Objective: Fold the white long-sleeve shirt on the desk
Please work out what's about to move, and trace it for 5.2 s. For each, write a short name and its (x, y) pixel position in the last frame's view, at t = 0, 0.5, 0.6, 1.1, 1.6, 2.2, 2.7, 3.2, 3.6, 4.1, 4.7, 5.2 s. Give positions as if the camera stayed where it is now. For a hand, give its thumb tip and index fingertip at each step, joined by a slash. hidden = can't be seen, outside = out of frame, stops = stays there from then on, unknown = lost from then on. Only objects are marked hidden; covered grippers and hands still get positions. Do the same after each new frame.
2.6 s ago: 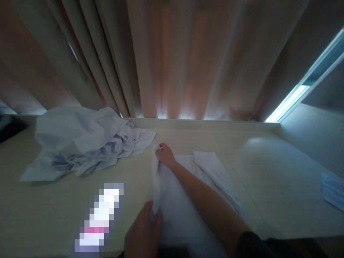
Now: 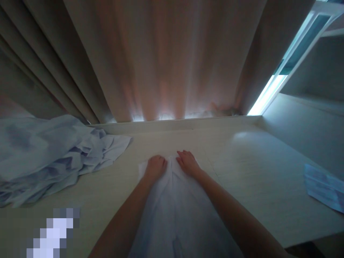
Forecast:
white long-sleeve collared shirt: (177, 208) (178, 208) (177, 208) (174, 211) (174, 225) outside (176, 247) (170, 214) (172, 215) (173, 218) (171, 218) (170, 217)
left hand: (166, 160)/(164, 163) (166, 159)/(165, 155) (167, 166)/(166, 159) (155, 202)/(160, 188) outside outside (110, 186)/(120, 177) (137, 179)/(132, 183) (136, 178)/(138, 178) (132, 204)/(133, 209) (128, 199)/(133, 199) (133, 198)/(137, 201)
right hand: (178, 158)/(177, 153) (179, 159)/(178, 153) (177, 166)/(175, 156) (188, 196)/(181, 183) outside/(198, 252) outside (220, 178)/(206, 164) (193, 168)/(198, 169) (199, 171)/(197, 172) (207, 181)/(203, 183) (201, 185)/(197, 180) (194, 185)/(196, 185)

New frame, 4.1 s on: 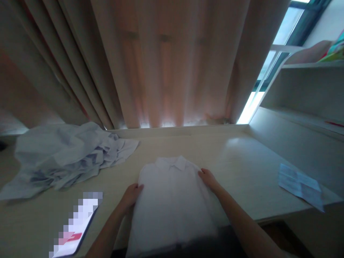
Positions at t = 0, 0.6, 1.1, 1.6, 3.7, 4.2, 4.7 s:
left hand: (143, 186)/(143, 191) (140, 184)/(143, 186) (144, 183)/(146, 187) (141, 179)/(142, 185) (83, 228)/(80, 222) (135, 233)/(132, 233) (131, 240)/(134, 238)
right hand: (199, 173)/(197, 175) (195, 176)/(192, 174) (189, 176)/(191, 178) (194, 171)/(195, 173) (205, 205)/(206, 205) (200, 219)/(201, 220) (199, 231)/(197, 227)

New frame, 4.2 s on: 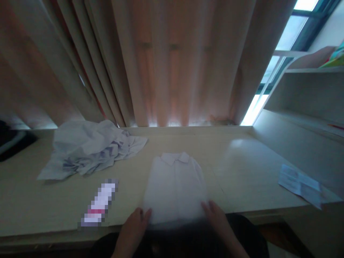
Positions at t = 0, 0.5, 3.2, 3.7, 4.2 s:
right hand: (201, 205)/(202, 207) (200, 213)/(199, 211) (192, 161)/(194, 165) (189, 163)/(190, 166) (202, 179)/(201, 182)

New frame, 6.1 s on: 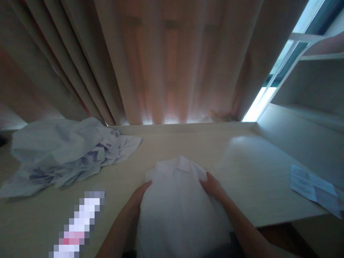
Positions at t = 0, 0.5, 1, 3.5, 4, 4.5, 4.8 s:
white long-sleeve collared shirt: (178, 206) (177, 194) (172, 200) hidden (176, 188) (177, 192) (179, 195)
right hand: (201, 180)/(203, 178) (226, 169)/(226, 169) (196, 178)/(196, 175) unknown

